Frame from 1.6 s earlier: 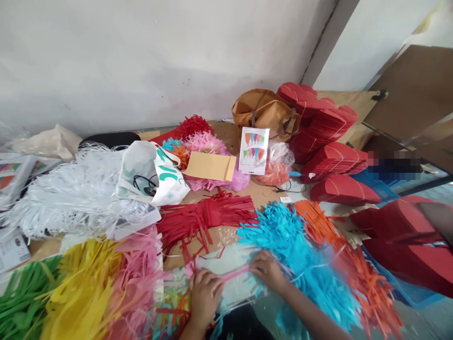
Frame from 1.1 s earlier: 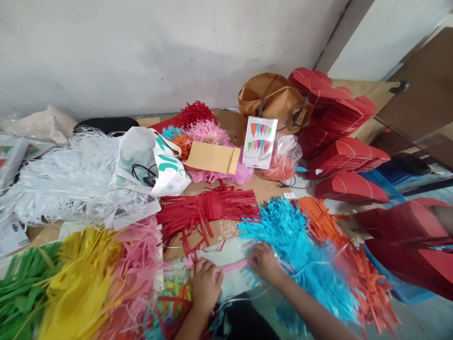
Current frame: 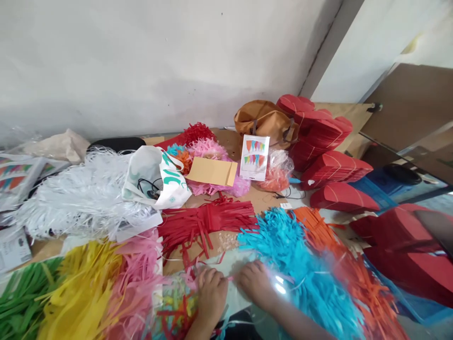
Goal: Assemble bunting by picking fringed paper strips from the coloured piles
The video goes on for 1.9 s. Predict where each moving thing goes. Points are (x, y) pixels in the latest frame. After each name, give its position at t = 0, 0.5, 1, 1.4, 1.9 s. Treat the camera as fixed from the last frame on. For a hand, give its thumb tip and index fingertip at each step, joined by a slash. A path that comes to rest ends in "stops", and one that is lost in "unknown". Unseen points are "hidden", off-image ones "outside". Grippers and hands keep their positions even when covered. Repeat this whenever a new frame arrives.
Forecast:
pink fringed paper strip: (231, 279) (232, 278) (234, 278) (232, 280) (230, 319)
left hand: (224, 280)/(228, 283) (220, 282)/(223, 285) (224, 281)/(228, 280) (231, 283)/(234, 283) (215, 323)/(225, 318)
right hand: (238, 279)/(240, 280) (247, 272)/(249, 273) (246, 269)/(246, 272) (236, 276)/(236, 282) (222, 315)/(227, 327)

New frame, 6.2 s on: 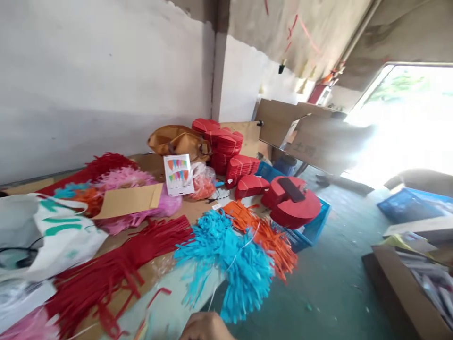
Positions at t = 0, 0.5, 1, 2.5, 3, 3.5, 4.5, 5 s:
thin white bunting string: (242, 247) (245, 246) (170, 312) outside hidden hidden hidden hidden

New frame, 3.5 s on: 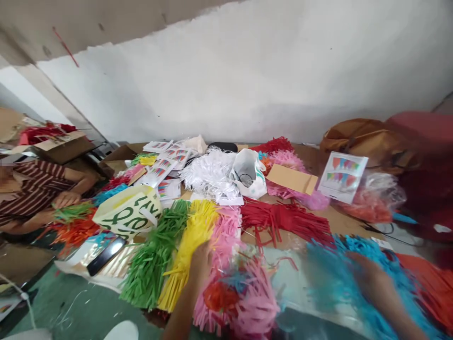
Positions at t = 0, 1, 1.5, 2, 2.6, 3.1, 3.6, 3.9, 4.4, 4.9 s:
yellow fringed paper strip: (198, 236) (186, 241) (178, 228) (215, 218) (301, 252) (313, 270) (305, 274) (301, 272) (303, 270) (312, 272)
left hand: (215, 257)/(218, 248) (170, 240)/(172, 240) (159, 219)/(159, 221) unknown

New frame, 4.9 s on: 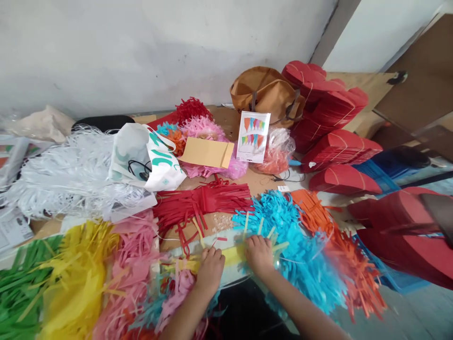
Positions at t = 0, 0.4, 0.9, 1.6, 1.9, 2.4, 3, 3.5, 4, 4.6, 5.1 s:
yellow fringed paper strip: (234, 255) (230, 253) stops
left hand: (221, 260)/(224, 261) (221, 265)/(224, 261) (214, 255)/(216, 261) (218, 257)/(223, 256) (220, 258)/(224, 258) (215, 260)/(218, 262) (214, 255)/(214, 260) (215, 253)/(214, 257) (221, 258)/(223, 257) (217, 259)/(221, 260) (217, 255)/(217, 260)
right hand: (245, 251)/(243, 247) (241, 257)/(240, 258) (240, 249)/(243, 251) (233, 255)/(233, 255) (232, 252)/(232, 253) (240, 250)/(241, 250) (238, 247)/(240, 248) (239, 247)/(240, 248) (231, 250)/(232, 253) (236, 250)/(236, 253) (239, 250)/(240, 250)

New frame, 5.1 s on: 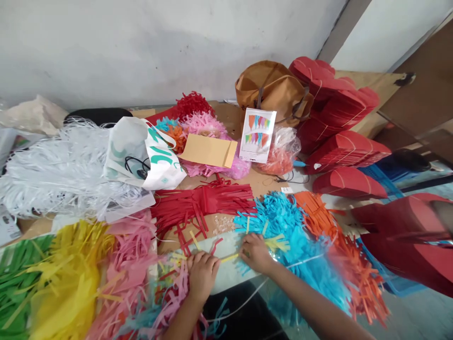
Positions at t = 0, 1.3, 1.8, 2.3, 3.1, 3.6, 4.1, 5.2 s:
yellow fringed paper strip: (229, 259) outside outside outside outside outside outside outside
left hand: (218, 259)/(218, 263) outside/(205, 336) unknown
right hand: (241, 254)/(242, 254) outside (171, 338)/(178, 327) (214, 239)/(209, 242) outside/(231, 334) outside outside/(242, 335) (277, 336)/(266, 338)

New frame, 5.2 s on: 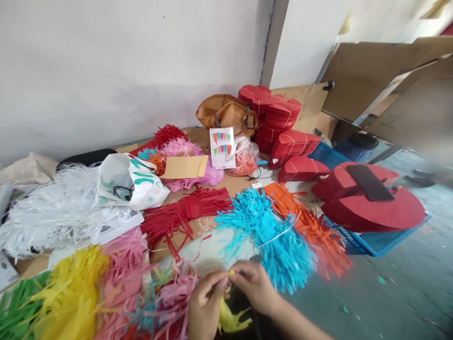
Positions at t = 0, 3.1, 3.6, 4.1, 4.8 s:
yellow fringed paper strip: (229, 302) hidden outside (188, 328) (199, 334)
thin white bunting string: (273, 239) (250, 258) (225, 281) (206, 291) (212, 291)
right hand: (229, 276)/(226, 285) (262, 223)/(260, 225) (219, 281)/(219, 286) (198, 299)/(199, 305) (209, 293)/(210, 302)

